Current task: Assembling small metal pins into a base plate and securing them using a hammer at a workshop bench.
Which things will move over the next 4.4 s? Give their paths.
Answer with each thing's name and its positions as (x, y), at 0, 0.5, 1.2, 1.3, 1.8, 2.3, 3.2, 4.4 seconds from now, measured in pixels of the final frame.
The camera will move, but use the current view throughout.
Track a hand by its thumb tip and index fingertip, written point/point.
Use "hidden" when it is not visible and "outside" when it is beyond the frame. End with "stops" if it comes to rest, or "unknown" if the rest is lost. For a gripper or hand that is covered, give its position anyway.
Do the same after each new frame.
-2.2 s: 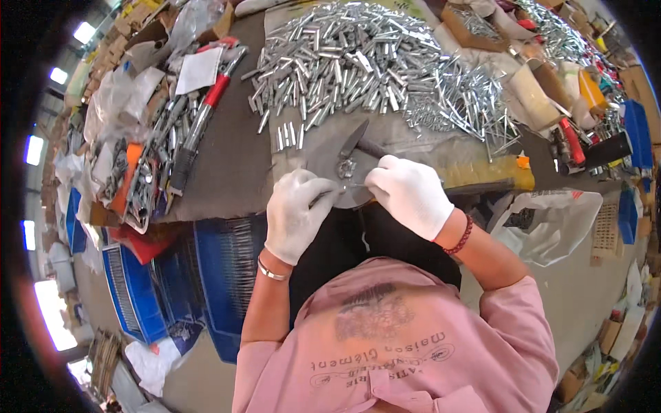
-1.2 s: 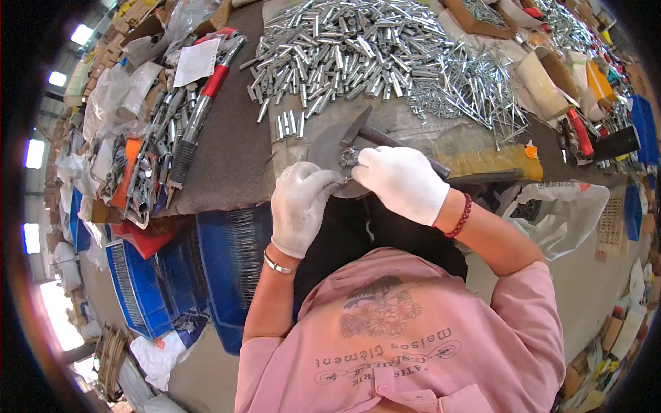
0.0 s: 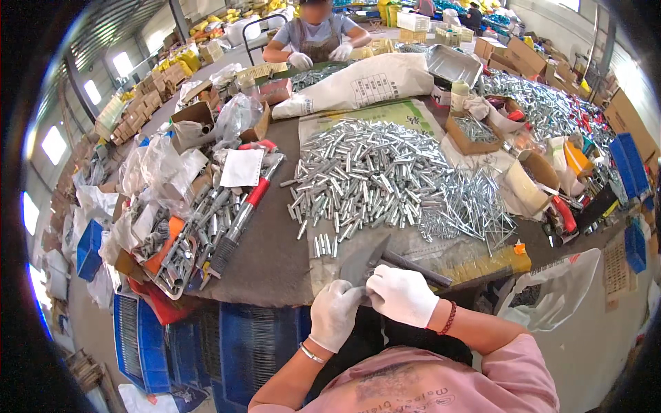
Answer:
hammer with dark handle: (403, 263) (403, 263) (403, 263) (403, 263) (394, 261) (404, 275) (392, 291) (392, 265)
long thin metal pin: hidden hidden hidden hidden (390, 285) (393, 285) (399, 286) (381, 309)
left hand: (357, 299)/(364, 293) (357, 299)/(361, 292) (358, 298)/(361, 294) (359, 298)/(363, 292) (359, 296)/(363, 291) (354, 294)/(358, 288) (357, 297)/(360, 288) (353, 302)/(349, 283)
right hand: (375, 295)/(376, 292) (371, 296)/(374, 291) (375, 294)/(377, 292) (376, 296)/(379, 295) (410, 271)/(406, 257) (419, 286)/(408, 264) (424, 300)/(402, 288) (393, 322)/(390, 315)

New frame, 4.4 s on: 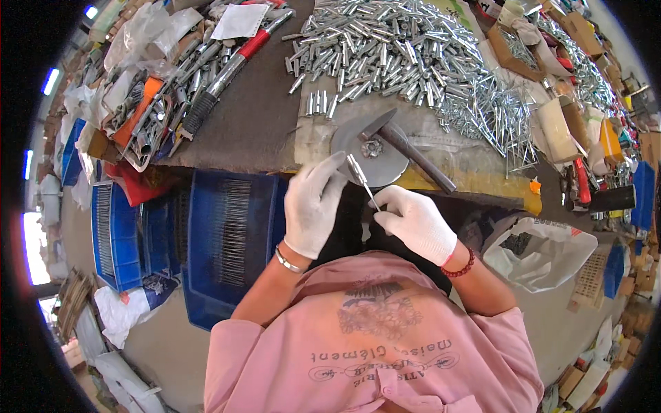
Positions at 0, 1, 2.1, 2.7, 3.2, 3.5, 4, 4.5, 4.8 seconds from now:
small bunch of metal sleeves: (321, 103) (321, 103) (310, 100) (288, 148) (292, 136) (295, 131) (289, 140) stops
short metal sleeve: hidden hidden hidden hidden hidden (338, 157) (351, 166) (352, 168) (354, 172)
long thin metal pin: hidden hidden hidden (471, 112) (373, 169) (373, 169) (372, 168) stops
left hand: (340, 180)/(340, 155) (233, 200)/(230, 197) (322, 111)/(315, 100) (297, 147)/(296, 144) (301, 138)/(301, 128) (323, 151)/(327, 139) (344, 172)/(345, 162) (346, 174)/(347, 164) (348, 177)/(348, 170)
right hand: (382, 217)/(379, 207) (416, 188)/(398, 161) (382, 200)/(371, 183) (480, 139)/(481, 141) (392, 179)/(388, 176) (409, 168)/(400, 168) (396, 173)/(395, 170) (394, 174)/(390, 171) (389, 176)/(383, 172)

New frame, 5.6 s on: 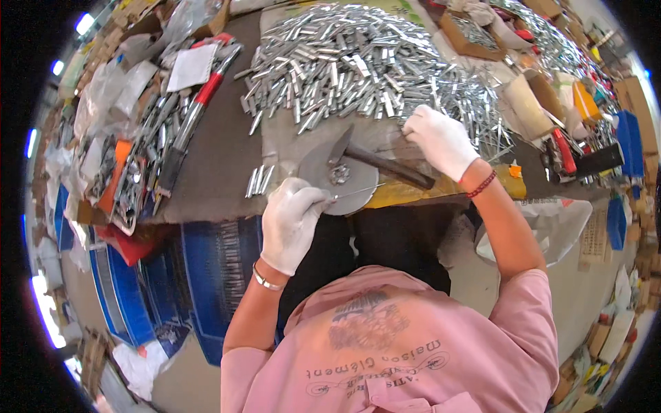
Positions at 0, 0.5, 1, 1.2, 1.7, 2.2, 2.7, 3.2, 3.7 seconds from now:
hammer with dark handle: (374, 161) (374, 161) (374, 161) (365, 160) (352, 196) (359, 169) (372, 169) stops
short metal sleeve: (329, 199) (332, 199) (332, 196) (333, 198) (326, 199) (324, 202) (325, 208) (327, 191) (301, 207)
long thin metal pin: (356, 192) (359, 192) (361, 191) (362, 191) (349, 198) (342, 202) (345, 215) (343, 215) (328, 244)
left hand: (325, 206)/(324, 199) (327, 205)/(326, 199) (328, 202)/(325, 199) (328, 206)/(325, 197) (325, 205)/(322, 199) (323, 208)/(320, 203) (324, 211)/(321, 200) (320, 209)/(308, 180) (304, 227)/(282, 198)
right hand: (412, 134)/(411, 135) (347, 193)/(345, 192) (356, 190)/(346, 177) (385, 172)/(373, 150) (387, 215)/(357, 193) (361, 202)/(367, 191) (359, 221)/(364, 218) (352, 231)/(348, 231) (344, 245)/(333, 227)

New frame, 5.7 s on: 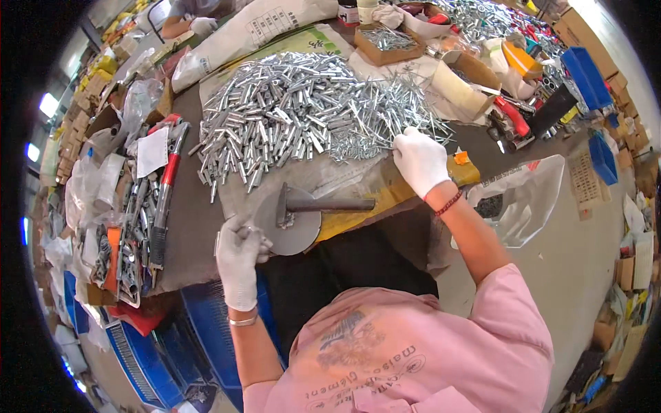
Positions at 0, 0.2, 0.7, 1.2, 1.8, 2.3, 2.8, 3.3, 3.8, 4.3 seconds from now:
short metal sleeve: (251, 229) (277, 241) (277, 243) stops
long thin metal pin: hidden (391, 152) (358, 182) (297, 235) (293, 239) (305, 233) (307, 232) (300, 234) hidden hidden
left hand: (254, 232)/(250, 219) (269, 242)/(271, 232) (283, 247)/(279, 241) (282, 249)/(278, 242) (283, 250)/(282, 243) (283, 250)/(278, 247) (285, 250)/(280, 245) stops
right hand: (400, 149)/(401, 152) (406, 154)/(408, 151) (372, 180)/(372, 177) (313, 232)/(312, 232) (307, 236)/(303, 237) (388, 153)/(390, 153) (385, 157)/(389, 158) (308, 226)/(304, 225) (303, 234)/(300, 234) (300, 239)/(299, 237)

